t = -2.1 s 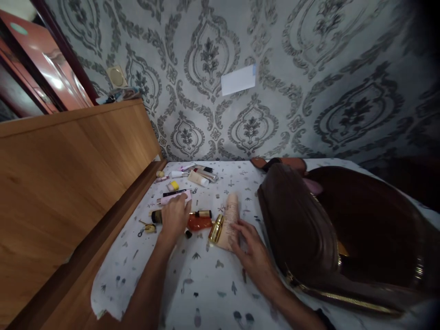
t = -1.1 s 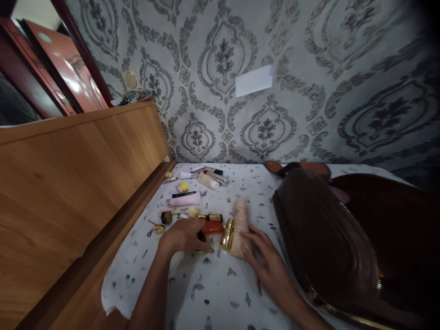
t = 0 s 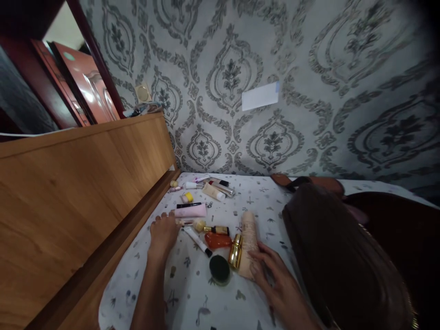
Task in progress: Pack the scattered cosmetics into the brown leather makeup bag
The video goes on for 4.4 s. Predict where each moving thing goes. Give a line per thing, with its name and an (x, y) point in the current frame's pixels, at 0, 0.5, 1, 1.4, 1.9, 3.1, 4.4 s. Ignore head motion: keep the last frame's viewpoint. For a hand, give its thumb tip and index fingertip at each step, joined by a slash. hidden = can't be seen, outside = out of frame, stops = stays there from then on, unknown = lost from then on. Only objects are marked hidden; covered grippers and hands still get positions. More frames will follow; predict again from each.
pale green jar with dark lid: (219, 270) (219, 270) (219, 270) (217, 267) (234, 257) (249, 259) (249, 259)
left hand: (177, 222)/(173, 216) (176, 231)/(181, 220) (178, 233)/(178, 224) (223, 281)/(227, 262) (239, 269)/(240, 249) (256, 265)/(256, 247) (253, 258)/(258, 244)
right hand: (254, 264)/(247, 254) (253, 264)/(246, 255) (252, 264)/(246, 255) (251, 265)/(246, 256) (254, 278)/(247, 253) (267, 261)/(258, 257) (265, 263)/(256, 258)

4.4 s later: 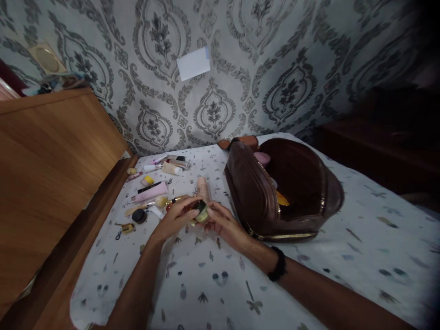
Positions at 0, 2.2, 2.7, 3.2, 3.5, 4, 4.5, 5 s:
pale green jar with dark lid: (200, 212) (277, 147) (263, 161) hidden hidden hidden hidden hidden
right hand: (207, 209)/(203, 209) (279, 149)/(272, 135) (273, 168)/(266, 161) (273, 168)/(265, 170) (271, 168)/(263, 170) (268, 142)/(267, 145) (261, 174)/(259, 183) (274, 172)/(263, 164)

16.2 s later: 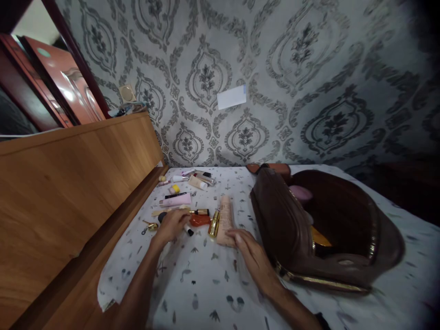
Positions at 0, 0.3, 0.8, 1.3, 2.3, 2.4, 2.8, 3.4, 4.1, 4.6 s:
white tube with black cap: (187, 229) (186, 227) (187, 225) (247, 230) (363, 184) (381, 189) (352, 194) (336, 195) (332, 194) (331, 194)
left hand: (189, 218)/(191, 222) (177, 222)/(184, 219) (180, 228)/(181, 228) (238, 236)/(227, 222) (301, 172)/(289, 170) (329, 174)/(316, 173) (340, 179)/(336, 182) (335, 180)/(328, 184) (326, 175)/(326, 177) (254, 173)/(255, 173)
right hand: (237, 235)/(226, 236) (236, 236)/(226, 237) (237, 237)/(226, 240) (239, 242)/(229, 239) (262, 232)/(229, 239) (256, 237)/(226, 245) (256, 234)/(227, 245) (253, 238)/(225, 246) (248, 238)/(224, 242) (252, 236)/(226, 243)

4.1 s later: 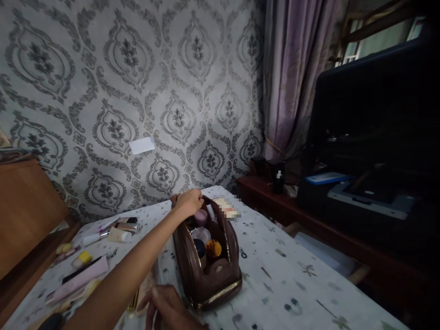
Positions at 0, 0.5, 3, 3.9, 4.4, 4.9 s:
black tube with silver cap: (82, 269) (82, 269) hidden (132, 284) (130, 290) (129, 289)
left hand: (201, 200)/(202, 201) (157, 211)/(160, 211) unknown
right hand: (155, 286)/(138, 307) (154, 283)/(137, 307) (153, 284)/(141, 300) (136, 304)/(137, 298) (131, 313)/(135, 306) (137, 299)/(139, 297)

